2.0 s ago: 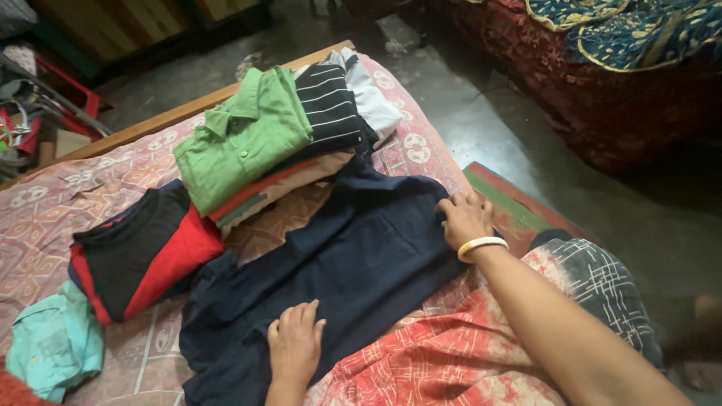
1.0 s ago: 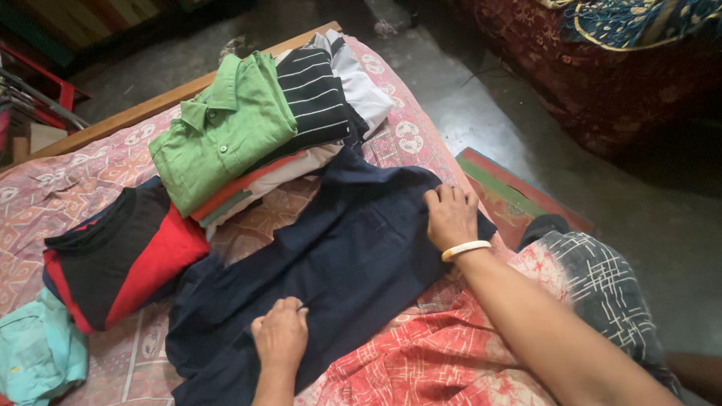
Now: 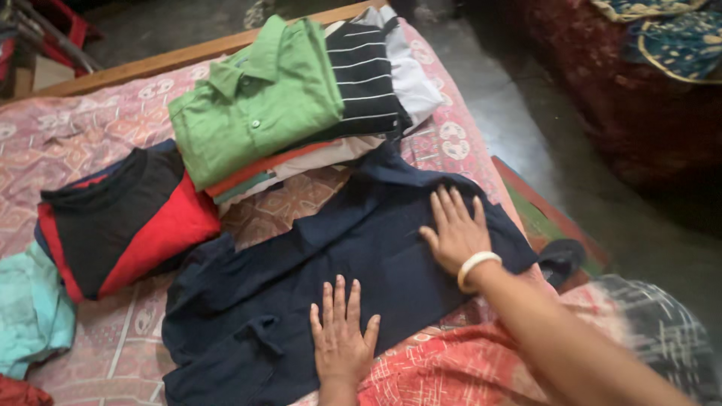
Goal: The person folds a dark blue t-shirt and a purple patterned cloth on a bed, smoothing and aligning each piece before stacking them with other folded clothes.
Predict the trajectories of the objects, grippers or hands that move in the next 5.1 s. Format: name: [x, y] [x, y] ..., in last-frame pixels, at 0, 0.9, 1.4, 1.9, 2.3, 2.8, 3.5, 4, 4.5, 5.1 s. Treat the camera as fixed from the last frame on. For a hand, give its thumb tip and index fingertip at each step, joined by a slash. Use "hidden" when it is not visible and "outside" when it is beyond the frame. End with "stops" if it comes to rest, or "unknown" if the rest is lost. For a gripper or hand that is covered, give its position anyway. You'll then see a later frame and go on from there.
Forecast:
dark blue t-shirt: [350, 265] [365, 270] [367, 271] [373, 278] [371, 278] [373, 279] [377, 280] [378, 276] [381, 276] [375, 276]
left hand: [377, 318]/[353, 283] [378, 289]/[339, 258] [330, 260]/[309, 225] [210, 296]/[187, 272] [188, 282]/[182, 273] [291, 292]/[279, 260] [233, 316]/[218, 284] [157, 309]/[157, 327] [183, 295]/[185, 309] [158, 297]/[141, 301]
right hand: [421, 227]/[433, 190] [413, 254]/[419, 217] [414, 254]/[420, 216] [417, 257]/[422, 219] [418, 257]/[423, 220] [418, 256]/[425, 220] [419, 261]/[426, 223] [418, 258]/[425, 222] [417, 260]/[423, 223] [416, 263]/[421, 226]

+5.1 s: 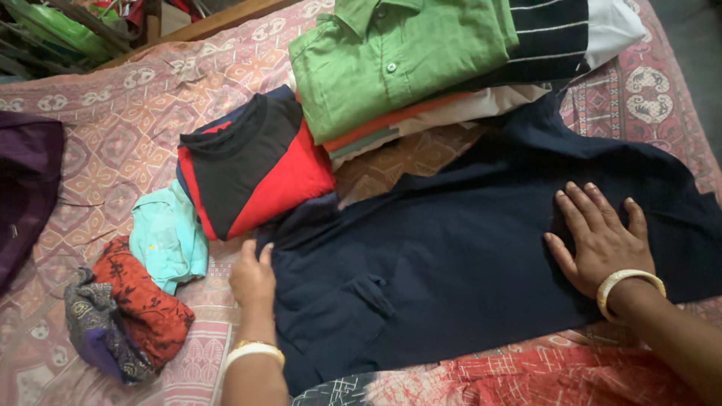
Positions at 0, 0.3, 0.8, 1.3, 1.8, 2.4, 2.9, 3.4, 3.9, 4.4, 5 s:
dark blue t-shirt: [491, 248] [490, 248] [490, 249] [492, 248] [490, 247] [487, 245] [478, 247] [467, 243] [450, 252] [433, 260] [430, 262]
left hand: [269, 247]/[255, 249] [269, 267]/[264, 282] [273, 285]/[272, 292] [281, 286]/[262, 288] [331, 267]/[302, 243] [365, 260]/[353, 242] [353, 248]/[326, 224] [379, 257]/[345, 244] [384, 262]/[350, 252] stops
right hand: [549, 238]/[561, 193] [551, 237]/[563, 192] [553, 235]/[565, 190] [556, 238]/[568, 192] [554, 235]/[568, 190] [552, 234]/[565, 188] [550, 232]/[561, 186] [541, 224]/[557, 175] [516, 189]/[539, 134] [460, 279]/[446, 235] [445, 280]/[429, 237]

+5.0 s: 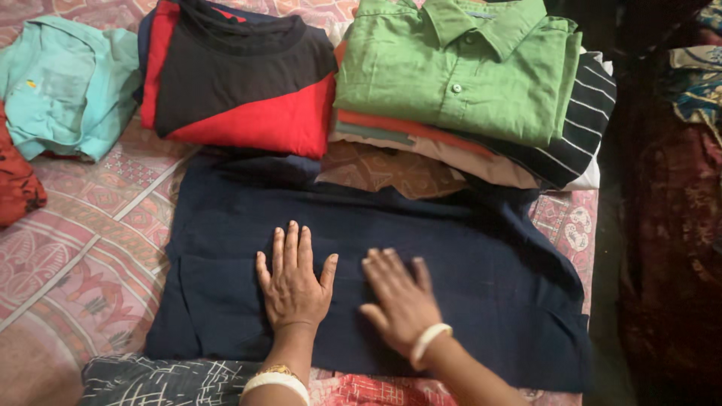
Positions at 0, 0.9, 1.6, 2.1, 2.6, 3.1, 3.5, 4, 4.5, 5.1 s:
dark blue t-shirt: [370, 280] [392, 276] [409, 287] [413, 290] [414, 289] [413, 288] [398, 281] [392, 277] stops
left hand: [334, 254]/[304, 227] [338, 252]/[307, 224] [310, 281]/[293, 252] [280, 268]/[281, 251] [331, 291]/[305, 274] [314, 250]/[290, 223] [316, 255]/[291, 227] [322, 256]/[295, 228] stops
right hand: [371, 302]/[377, 256] [438, 310]/[455, 271] [427, 316]/[447, 279] [432, 317]/[452, 280] [431, 318]/[451, 280] [432, 316]/[452, 279] [443, 284]/[465, 245] [440, 248]/[466, 214] [380, 241]/[385, 205] [420, 265]/[434, 231]

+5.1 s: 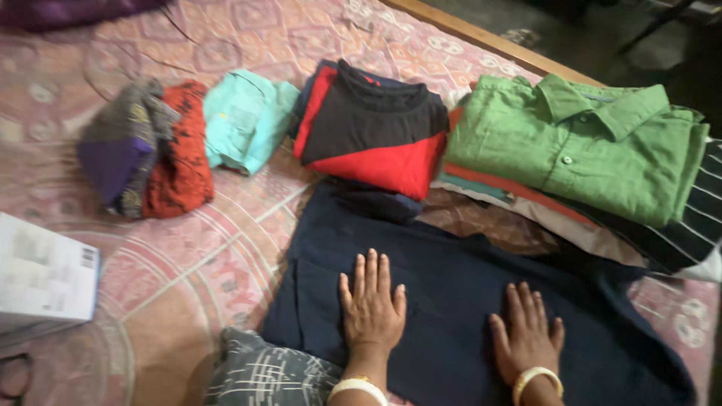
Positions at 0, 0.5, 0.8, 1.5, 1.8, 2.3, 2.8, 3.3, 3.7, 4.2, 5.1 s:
dark blue t-shirt: [463, 321] [456, 315] [468, 322] [467, 323] [463, 320] [474, 320] [458, 324] [500, 347] [488, 349] [503, 359] [504, 368]
left hand: [402, 286]/[381, 254] [364, 242]/[318, 204] [361, 238]/[315, 210] [375, 264]/[360, 224] [372, 268]/[356, 227] [379, 248]/[347, 204] [368, 226]/[342, 199] [340, 246]/[354, 233] [326, 283]/[344, 274] [356, 335]/[345, 297] [324, 243]/[299, 256]
right hand: [495, 317]/[514, 285] [488, 315]/[508, 283] [489, 316]/[508, 284] [493, 315]/[513, 283] [495, 317]/[516, 286] [611, 321]/[636, 319] [586, 292]/[598, 285] [678, 344]/[673, 330] outside/[653, 395] outside [553, 391]/[579, 359]

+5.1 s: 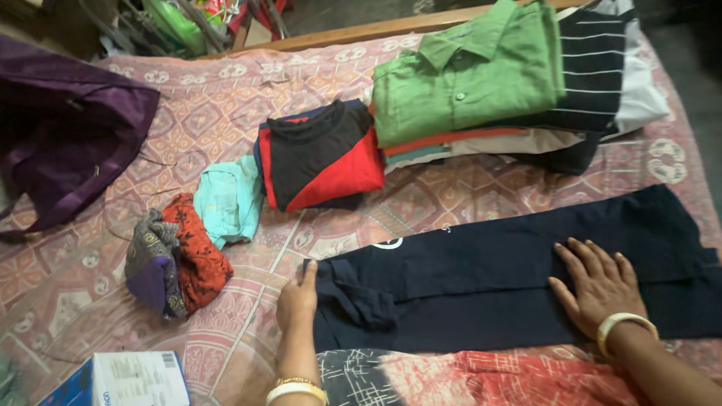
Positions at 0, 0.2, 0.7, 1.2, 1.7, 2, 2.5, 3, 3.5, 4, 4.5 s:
dark blue t-shirt: [502, 284] [498, 285] [498, 285] [493, 284] [491, 286] [458, 282] [440, 281] [441, 288] [460, 287] [473, 280] [474, 282]
left hand: [313, 264]/[305, 284] [312, 266]/[305, 286] [309, 263]/[307, 269] [287, 250]/[287, 250] [292, 264]/[267, 273] [430, 276]/[400, 253] [441, 286]/[410, 259] [444, 286]/[412, 259] stops
right hand: [553, 281]/[561, 242] [553, 284]/[561, 246] [551, 285]/[558, 247] [547, 285]/[555, 246] [551, 282]/[559, 244] [530, 275]/[538, 238] [525, 276]/[532, 248] [610, 206]/[645, 196] [624, 185]/[652, 182] [504, 251]/[511, 213] [536, 262]/[554, 224]

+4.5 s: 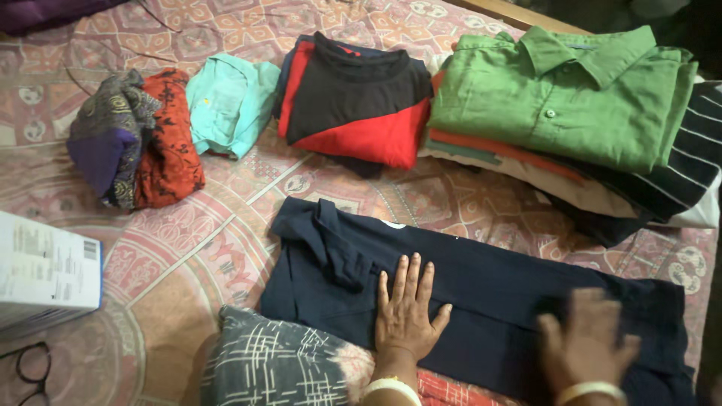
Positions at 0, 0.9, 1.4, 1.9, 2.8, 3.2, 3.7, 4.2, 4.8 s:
dark blue t-shirt: [474, 312] [493, 317] [497, 318] [496, 319] [465, 297] [453, 299] [443, 297] [438, 297] [430, 296]
left hand: [448, 305]/[428, 261] [333, 253]/[339, 236] [320, 286]/[322, 277] [329, 290]/[329, 279] [386, 259]/[366, 226] [389, 263]/[369, 232] stops
right hand: [541, 319]/[576, 290] [501, 337]/[531, 303] [503, 339]/[531, 306] [505, 337]/[533, 305] [498, 327]/[528, 291] [558, 319]/[592, 285] [507, 316]/[531, 278] [461, 303]/[478, 265] [576, 308]/[603, 277]

